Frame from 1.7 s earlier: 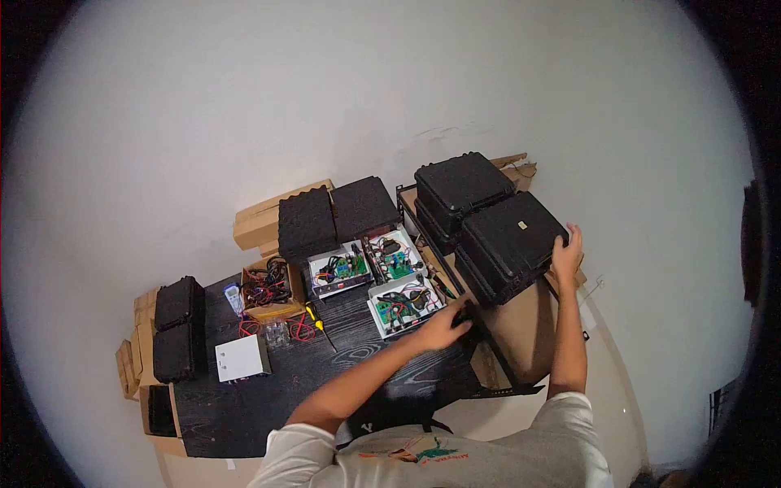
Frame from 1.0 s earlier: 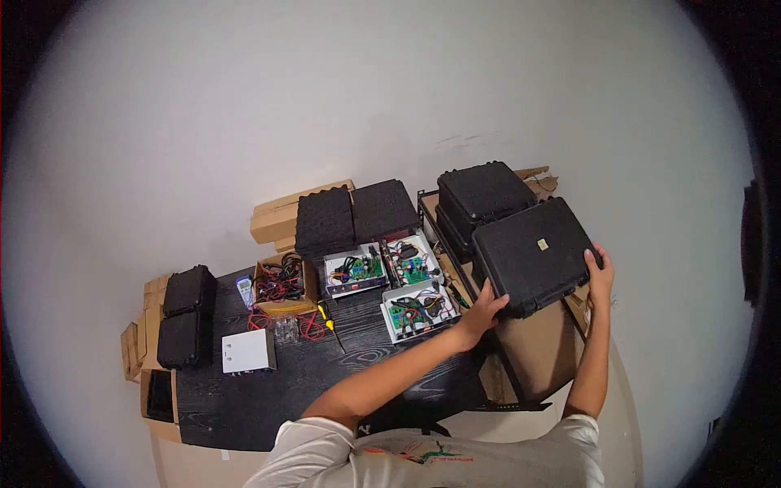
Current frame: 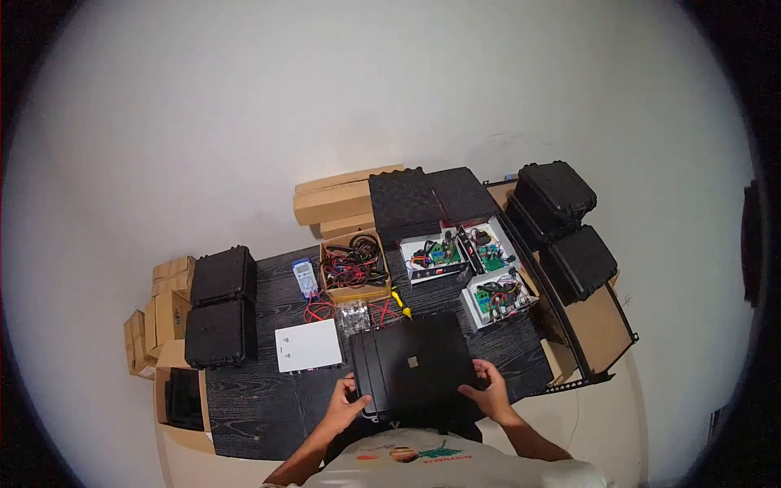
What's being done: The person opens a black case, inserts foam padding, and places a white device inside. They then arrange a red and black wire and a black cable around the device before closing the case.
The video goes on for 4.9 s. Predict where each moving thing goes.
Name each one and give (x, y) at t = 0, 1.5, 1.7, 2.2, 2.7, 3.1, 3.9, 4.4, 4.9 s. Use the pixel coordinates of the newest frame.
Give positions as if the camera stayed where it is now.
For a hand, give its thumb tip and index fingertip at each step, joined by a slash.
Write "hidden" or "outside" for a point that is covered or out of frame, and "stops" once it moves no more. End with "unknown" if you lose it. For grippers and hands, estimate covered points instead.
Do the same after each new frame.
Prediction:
black hard case: (411, 364) (388, 368) (389, 366) (388, 361) (382, 338) (379, 327) (382, 323) stops
flat black foam sheet: (459, 192) (459, 192) (459, 192) (459, 192) (459, 192) (459, 192) (457, 188) (475, 154) (389, 353)
left hand: (371, 398)/(358, 385) (373, 415)/(374, 392) (368, 416)/(374, 391) (365, 413)/(364, 394) (329, 276)/(321, 266) (342, 306)/(319, 286) (363, 350)/(342, 324) (359, 348)/(342, 326) (316, 354)/(336, 341)
right hand: (458, 390)/(473, 365) (435, 384)/(437, 375) (436, 384)/(441, 374) (459, 377)/(450, 376) (439, 378)/(438, 369) (457, 286)/(458, 282) (463, 207)/(463, 203) (513, 177)/(509, 170) (439, 345)/(443, 341)

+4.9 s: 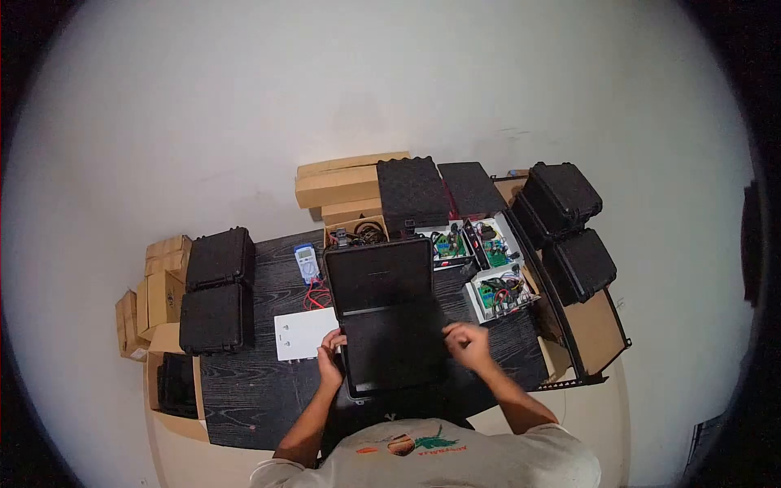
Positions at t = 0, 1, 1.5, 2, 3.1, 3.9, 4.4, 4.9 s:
black hard case: (386, 307) (386, 307) (386, 307) (386, 307) (388, 323) (386, 322) (383, 325) (380, 319)
egg-crate foam sheet: (410, 187) (411, 186) (411, 180) (387, 185) (380, 277) stops
left hand: (319, 345)/(339, 331) (373, 372)/(367, 360) (372, 371)/(367, 360) (367, 360)/(364, 348) (353, 324)/(339, 299) (343, 308)/(331, 275) (341, 315)/(333, 288) (187, 385)/(173, 379)
right hand: (446, 340)/(450, 336) (444, 205)/(454, 208) (444, 187)/(447, 187) (461, 188)/(462, 180) (417, 304)/(424, 274) (418, 299)/(428, 267) (425, 303)/(428, 278) (421, 302)/(425, 277)

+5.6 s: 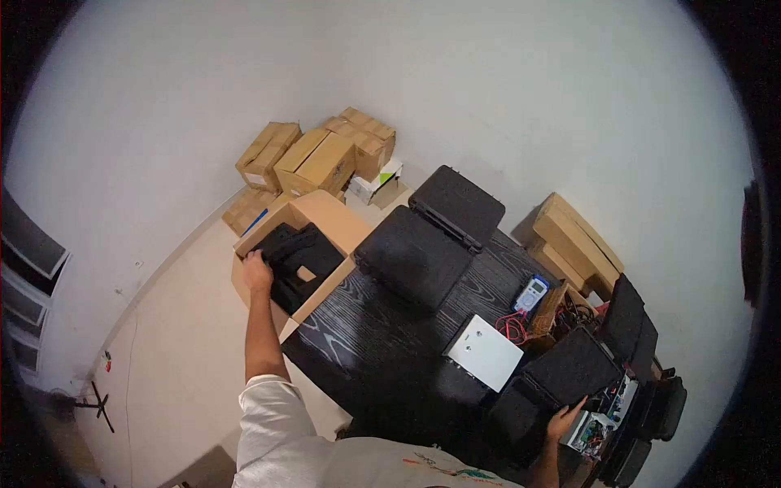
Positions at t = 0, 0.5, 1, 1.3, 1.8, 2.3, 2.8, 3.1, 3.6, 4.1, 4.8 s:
black hard case: (544, 394) (556, 404) (585, 421) stops
black foam frame insert: (288, 264) (294, 256) (582, 404) (562, 451) (561, 446) (569, 453) (575, 457) (576, 455) (589, 460) (597, 466) (625, 479)
left hand: (262, 261)/(260, 253) (222, 248)/(215, 232) (525, 363)/(534, 345) (550, 405)/(558, 391) (541, 394)/(547, 377) (529, 410)/(538, 379) (522, 414)/(540, 392) (517, 414)/(533, 391) (518, 424)/(533, 406) (521, 410)/(527, 405) (508, 439)/(527, 420)
right hand: (569, 406)/(587, 395) (565, 410)/(587, 398) (575, 433)/(580, 424) (580, 448)/(580, 435) (560, 440)/(582, 423) (556, 444)/(572, 426) (548, 440)/(563, 426) (545, 436)/(558, 424) (546, 432)/(555, 423) (545, 431)/(552, 422) (534, 447)/(557, 431)

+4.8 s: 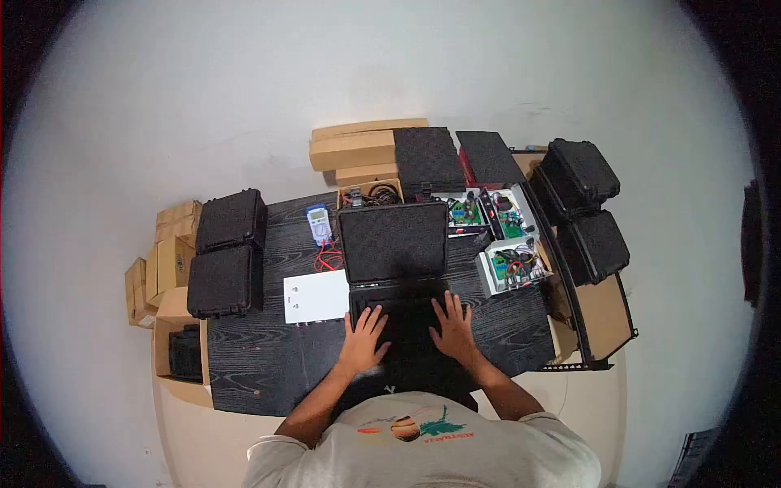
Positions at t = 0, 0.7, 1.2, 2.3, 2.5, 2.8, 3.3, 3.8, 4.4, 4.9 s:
black foam frame insert: (403, 325) (346, 299) stops
white box-shaped device: (316, 296) (316, 296) (315, 296) (318, 297) (377, 309) (410, 317) (426, 310) (409, 325) stops
left hand: (387, 345)/(384, 317) (314, 325)/(297, 295) (313, 324)/(297, 286) (310, 336)/(307, 266) (371, 347)/(375, 276) (403, 356)/(411, 288) (377, 333)/(374, 316) (369, 333)/(366, 314) (367, 333)/(366, 314) (367, 327)/(361, 308)
right hand: (432, 329)/(436, 300) (436, 301)/(435, 291) (415, 317)/(407, 291) (391, 314)/(398, 268) (388, 350)/(375, 285) (422, 355)/(396, 291) (443, 341)/(429, 276) (419, 344)/(397, 298) (418, 353)/(395, 311) (413, 349)/(396, 313)

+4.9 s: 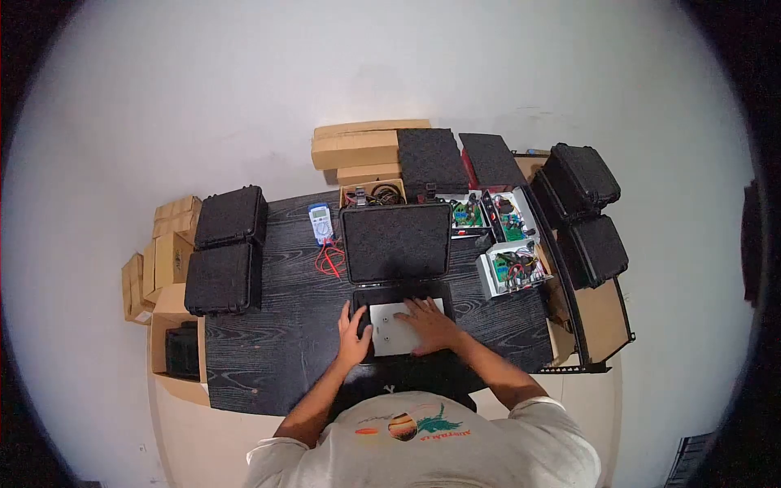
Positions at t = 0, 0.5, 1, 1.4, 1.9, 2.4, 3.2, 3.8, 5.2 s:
black hard case: (399, 284) (398, 286) (356, 296) (346, 284) stops
white box-shaped device: (408, 327) (358, 327) stops
black cable: hidden hidden hidden hidden (395, 200) (414, 198) (400, 309) (406, 312) (427, 294)
left hand: (368, 328)/(363, 308) (360, 322)/(347, 302) (316, 334)/(309, 318) (306, 320)/(304, 306) (307, 321)/(303, 307) (306, 322)/(302, 310) (400, 325)/(403, 313) (412, 356)/(419, 353) (395, 354)/(414, 345)
right hand: (414, 350)/(398, 313) (437, 318)/(447, 293) (397, 327)/(414, 299) (387, 318)/(403, 292) (400, 215)/(399, 200) (424, 203)/(418, 183) (411, 303)/(406, 288) (396, 266)/(387, 261) (449, 267)/(446, 266)

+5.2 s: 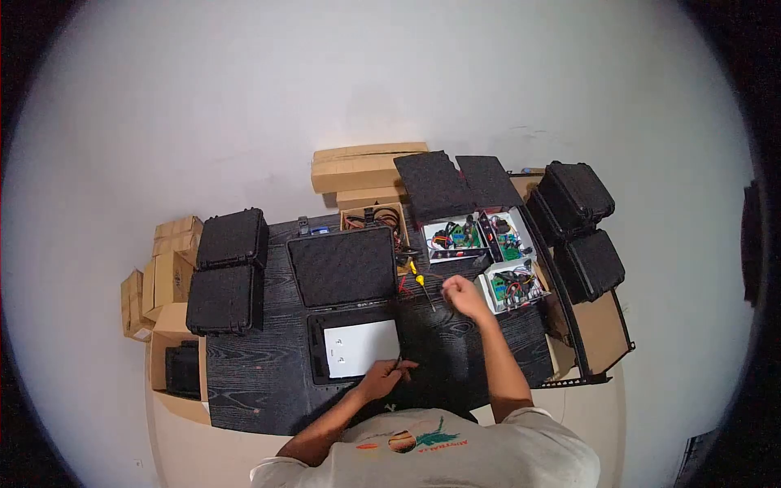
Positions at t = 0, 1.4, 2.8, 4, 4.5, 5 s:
black cable: (427, 315) (412, 321) (400, 347) (384, 358) (369, 358) (394, 372)
left hand: (397, 373)/(416, 364) (400, 374)/(416, 369) (400, 350)/(412, 337) (385, 385)/(396, 381) (344, 357)/(352, 322) (387, 375)/(399, 390)
right hand: (449, 288)/(445, 288) (402, 266)/(404, 258) (404, 340)/(391, 339) (392, 346)/(386, 344) (387, 377)/(384, 369) (393, 370)/(388, 364)

